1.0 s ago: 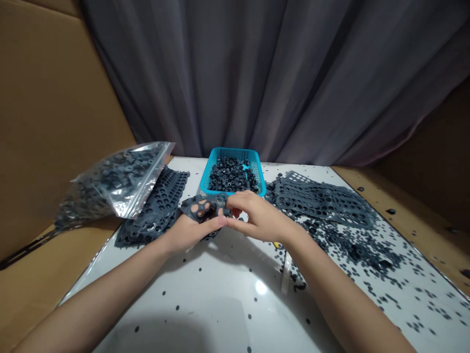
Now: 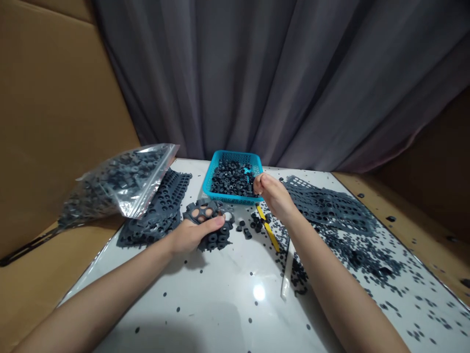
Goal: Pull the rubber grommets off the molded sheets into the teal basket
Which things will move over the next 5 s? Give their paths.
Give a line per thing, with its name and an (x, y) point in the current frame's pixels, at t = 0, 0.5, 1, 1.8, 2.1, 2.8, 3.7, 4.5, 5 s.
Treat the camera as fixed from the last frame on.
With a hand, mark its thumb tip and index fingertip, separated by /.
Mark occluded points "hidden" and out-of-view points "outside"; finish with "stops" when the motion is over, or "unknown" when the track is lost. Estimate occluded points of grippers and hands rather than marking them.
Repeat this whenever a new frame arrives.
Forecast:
perforated dark rubber sheet: (209, 221) (208, 216) (212, 213) (214, 216) (212, 215) (214, 219) (214, 215) (212, 211) (211, 210)
left hand: (225, 216)/(217, 226) (219, 201)/(211, 215) (224, 204)/(220, 205) (227, 207)/(224, 208) (229, 207)/(226, 209) (229, 212)/(229, 216) (221, 200)/(221, 198) (227, 207)/(221, 201) (226, 206)/(222, 201)
right hand: (263, 173)/(263, 188) (280, 169)/(268, 194) (275, 170)/(264, 199) (246, 186)/(252, 174) (242, 188)/(242, 185) (226, 223)/(245, 233) (244, 183)/(249, 191) (245, 189)/(242, 177) (244, 190)/(241, 179)

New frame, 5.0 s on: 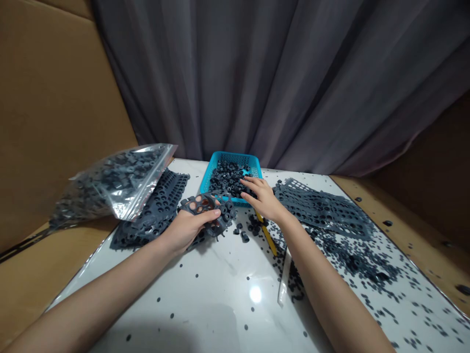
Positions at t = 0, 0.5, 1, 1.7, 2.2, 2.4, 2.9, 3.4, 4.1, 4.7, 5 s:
left hand: (223, 209)/(219, 204) (223, 211)/(224, 210) (227, 219)/(230, 221) (223, 225)/(225, 228) (217, 213)/(219, 207) (215, 214)/(219, 209) (203, 190)/(204, 197) (211, 194)/(205, 199) (221, 205)/(221, 204) (220, 205)/(220, 205) (215, 201)/(215, 202)
right hand: (242, 192)/(239, 181) (220, 226)/(227, 217) (223, 215)/(231, 224) (221, 224)/(237, 234) (228, 197)/(234, 208) (250, 179)/(257, 197) (270, 184)/(253, 197) (276, 175)/(251, 205) (235, 193)/(236, 191) (220, 214)/(233, 226) (229, 206)/(233, 217)

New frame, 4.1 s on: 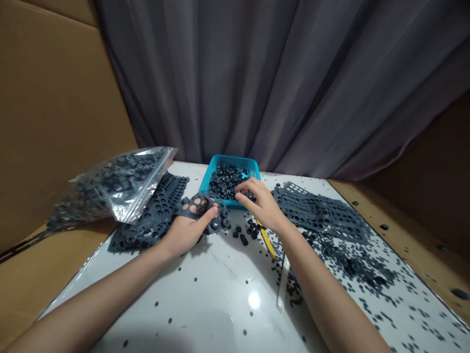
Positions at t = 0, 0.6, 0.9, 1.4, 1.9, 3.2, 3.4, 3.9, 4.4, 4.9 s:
black rubber grommet: hidden hidden (224, 212) (238, 205) (251, 199) hidden hidden hidden hidden hidden
left hand: (221, 208)/(221, 207) (220, 208)/(219, 208) (215, 204)/(214, 205) (210, 199)/(206, 200) (206, 197)/(207, 196) (221, 217)/(222, 208) (223, 220)/(223, 216) (227, 230)/(229, 228) (221, 226)/(211, 236) (219, 212)/(210, 221)
right hand: (235, 197)/(235, 194) (220, 217)/(232, 229) (228, 209)/(232, 220) (244, 194)/(250, 214) (257, 183)/(251, 214) (243, 219)/(245, 209) (223, 231)/(230, 226) (226, 234)/(231, 232) (220, 228)/(236, 242) (231, 207)/(233, 222)

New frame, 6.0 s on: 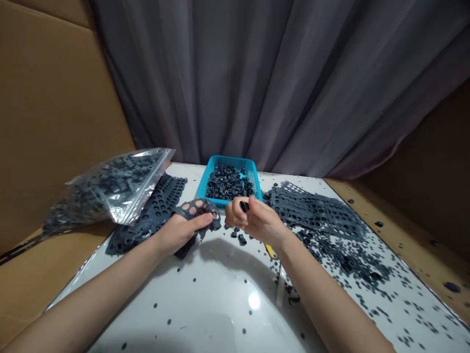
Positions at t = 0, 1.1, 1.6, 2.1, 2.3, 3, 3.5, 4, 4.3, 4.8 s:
perforated dark rubber sheet: (198, 213) (199, 210) (197, 211) (196, 211) (196, 211) (194, 210) (191, 205) (199, 211) stops
black rubber grommet: (245, 206) (240, 209) (241, 212) (243, 208) (240, 206) (238, 203) (211, 243) (214, 254) stops
left hand: (215, 213)/(214, 215) (209, 200)/(212, 204) (209, 200)/(209, 205) (208, 199)/(210, 202) (208, 198)/(209, 202) (206, 196)/(206, 201) (204, 196)/(201, 197) (213, 209)/(213, 212) (218, 215)/(214, 223) (218, 212)/(211, 230)
right hand: (248, 193)/(246, 221) (242, 205)/(232, 223) (231, 224)/(230, 220) (241, 217)/(231, 216) (233, 216)/(228, 208) (233, 208)/(227, 200) (208, 251)/(208, 241) (212, 225)/(222, 224) (216, 226)/(224, 229) (219, 226)/(222, 236)

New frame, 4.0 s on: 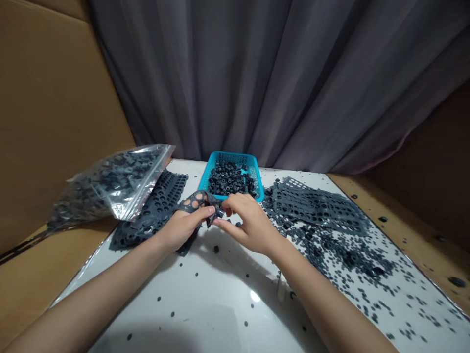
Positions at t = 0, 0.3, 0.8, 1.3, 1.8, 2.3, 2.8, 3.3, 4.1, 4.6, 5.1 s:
perforated dark rubber sheet: (200, 207) (200, 209) (201, 210) (204, 211) (201, 210) (202, 212) (204, 212) (196, 206) (261, 150) (336, 236) (336, 236)
black rubber grommet: hidden hidden hidden hidden hidden hidden hidden (241, 203) (289, 206) (367, 236) (286, 228)
left hand: (214, 205)/(214, 208) (219, 211)/(215, 219) (219, 208)/(213, 226) (216, 208)/(217, 221) (218, 218)/(222, 216) (221, 216)/(221, 227) (216, 206)/(216, 209) (209, 198)/(207, 200) (301, 141)/(297, 156) unknown
right hand: (213, 221)/(223, 220) (217, 222)/(225, 224) (220, 221)/(223, 232) (222, 214)/(225, 224) (218, 227)/(228, 228) (216, 228)/(230, 241) (231, 205)/(237, 221) (248, 193)/(236, 216) (277, 187)/(286, 225) (361, 256)/(341, 210) (274, 240)/(285, 214)

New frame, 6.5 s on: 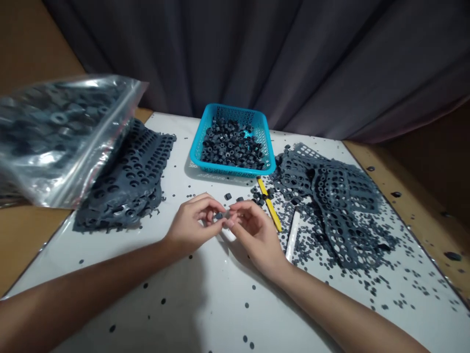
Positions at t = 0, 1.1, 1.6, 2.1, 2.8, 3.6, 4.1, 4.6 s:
left hand: (225, 219)/(224, 215) (225, 222)/(226, 212) (226, 223)/(223, 211) (227, 223)/(220, 208) (228, 226)/(220, 209) (223, 220)/(221, 217) (222, 224)/(224, 227) (223, 225)/(223, 227)
right hand: (226, 221)/(230, 212) (231, 217)/(231, 215) (231, 217)/(232, 214) (229, 219)/(229, 213) (227, 220)/(228, 216) (249, 147)/(244, 130) (253, 148)/(250, 150) (261, 165)/(266, 164)

